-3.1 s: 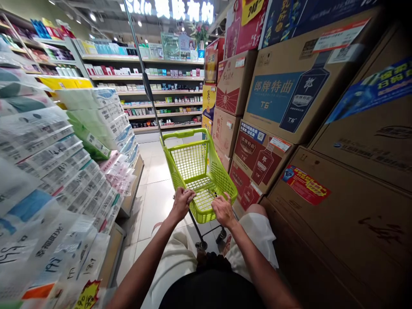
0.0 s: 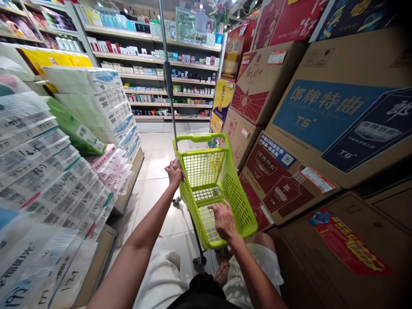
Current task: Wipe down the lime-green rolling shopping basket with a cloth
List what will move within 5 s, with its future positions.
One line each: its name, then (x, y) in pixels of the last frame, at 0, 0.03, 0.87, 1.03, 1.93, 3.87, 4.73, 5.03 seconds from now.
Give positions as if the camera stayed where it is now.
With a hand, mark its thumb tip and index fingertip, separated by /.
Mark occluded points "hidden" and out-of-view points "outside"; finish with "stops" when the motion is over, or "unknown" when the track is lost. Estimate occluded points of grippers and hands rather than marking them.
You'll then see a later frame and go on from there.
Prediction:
pale pink cloth: (176, 167) (177, 168) (183, 181) (186, 193) (195, 218) hidden (195, 215) (198, 224)
left hand: (179, 166)/(179, 164) (179, 166)/(179, 164) (185, 177)/(184, 177) (188, 188)/(189, 187) (198, 209)/(199, 207) unknown
right hand: (215, 208)/(206, 210) (216, 205)/(206, 207) (205, 193)/(192, 197) (207, 195)/(193, 198) (228, 205)/(211, 205) (224, 219)/(215, 221) (207, 218)/(205, 221) (209, 221)/(206, 219)

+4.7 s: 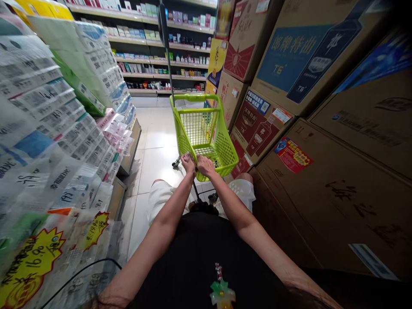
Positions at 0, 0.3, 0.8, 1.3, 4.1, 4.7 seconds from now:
lime-green shopping cart: (203, 137) (204, 136) (204, 135) (204, 137) (194, 140) (193, 142)
pale pink cloth: (187, 160) (190, 167) (187, 159) (183, 150) hidden (159, 143)
left hand: (190, 155)/(187, 156) (188, 160)/(189, 161) (186, 152)/(186, 153) (185, 142)/(184, 143) unknown
right hand: (196, 155)/(195, 161) (197, 156)/(196, 160) (196, 157)/(194, 160) (196, 157)/(194, 157) (187, 167)/(190, 162) (187, 167)/(192, 163)

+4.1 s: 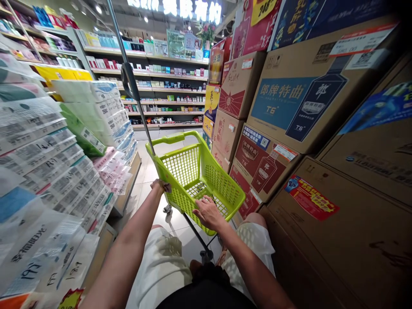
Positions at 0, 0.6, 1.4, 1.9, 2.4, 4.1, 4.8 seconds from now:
lime-green shopping cart: (196, 180) (196, 180) (195, 179) (191, 180) (187, 176) (192, 175) (196, 179)
pale pink cloth: hidden (159, 183) (162, 167) (154, 174) (145, 181) hidden (153, 173)
right hand: (190, 214)/(193, 206) (190, 213)/(195, 206) (195, 212)/(199, 206) (204, 209)/(205, 201) (199, 189)/(201, 189) (190, 181)/(191, 181) (183, 176)/(184, 185)

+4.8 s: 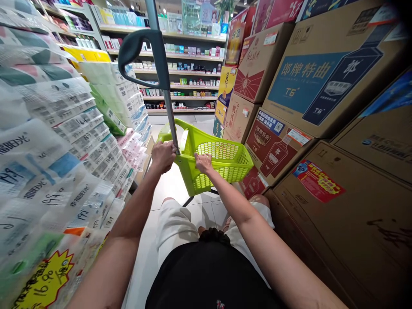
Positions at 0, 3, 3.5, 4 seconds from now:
pale pink cloth: (169, 149) hidden (168, 155) (179, 165)

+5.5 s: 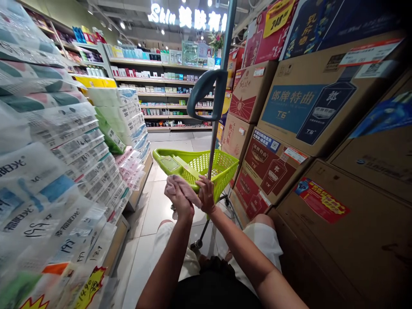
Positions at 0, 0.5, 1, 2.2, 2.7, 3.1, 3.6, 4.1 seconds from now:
pale pink cloth: (180, 189) (168, 173) (173, 163) (190, 180) (178, 171) (182, 172) (177, 176) (159, 169)
left hand: (173, 180)/(170, 178) (169, 169)/(161, 164) (182, 162)/(182, 159) (200, 182)/(198, 176) (178, 160)/(178, 162) (186, 162)/(181, 166) (176, 175)/(169, 168) (152, 161)/(157, 152)
right hand: (201, 189)/(195, 183) (207, 181)/(201, 183) (210, 182)/(205, 184) (223, 178)/(221, 185) (226, 179)/(225, 186) (223, 176)/(223, 181) (220, 179)/(224, 185) (217, 179)/(222, 184)

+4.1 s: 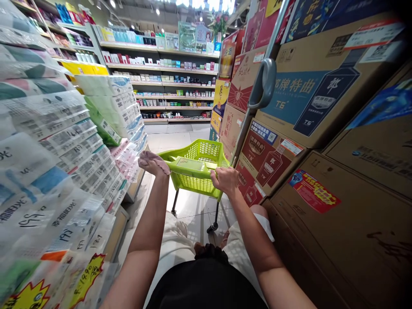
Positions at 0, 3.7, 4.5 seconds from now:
lime-green shopping cart: (196, 167) (198, 167) (203, 171)
pale pink cloth: (153, 161) (183, 180) (177, 171)
left hand: (145, 153)/(150, 144) (179, 173)/(174, 170) (184, 165)/(183, 163)
right hand: (211, 171)/(216, 176) (226, 179)/(218, 175) (241, 173)/(231, 173)

